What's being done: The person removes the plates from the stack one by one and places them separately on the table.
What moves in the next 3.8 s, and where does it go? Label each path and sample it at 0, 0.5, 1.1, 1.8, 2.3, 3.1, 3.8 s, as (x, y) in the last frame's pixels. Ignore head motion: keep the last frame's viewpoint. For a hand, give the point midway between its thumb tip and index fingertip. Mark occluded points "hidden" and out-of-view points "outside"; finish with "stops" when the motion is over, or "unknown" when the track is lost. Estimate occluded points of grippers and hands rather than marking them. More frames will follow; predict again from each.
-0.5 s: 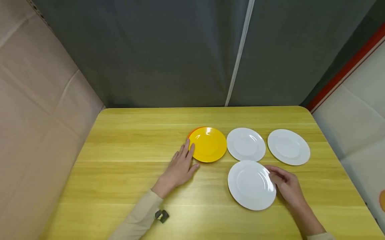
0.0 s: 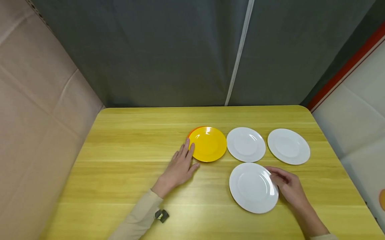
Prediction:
right hand: (270, 172) (270, 173) (271, 173) (271, 173) (272, 173) (259, 163) (248, 159)

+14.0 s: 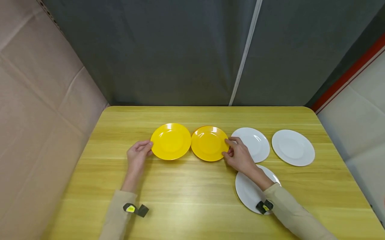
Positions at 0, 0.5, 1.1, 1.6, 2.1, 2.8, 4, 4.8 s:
left hand: (151, 142) (149, 145) (150, 145) (150, 144) (151, 145) (151, 145) (170, 142) (182, 143)

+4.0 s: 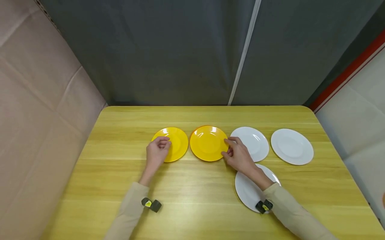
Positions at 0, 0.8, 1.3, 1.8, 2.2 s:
left hand: (169, 142) (181, 143) (187, 142) stops

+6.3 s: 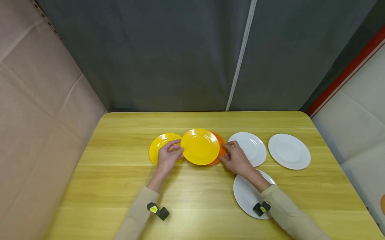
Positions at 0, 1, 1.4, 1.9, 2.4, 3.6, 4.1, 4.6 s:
yellow plate: (200, 147) (192, 145) (188, 145) (184, 145) (179, 144) (163, 142) (152, 139) (141, 139)
left hand: (182, 145) (173, 145) (169, 146) (165, 145) (160, 146) (143, 146) (132, 145) (122, 148)

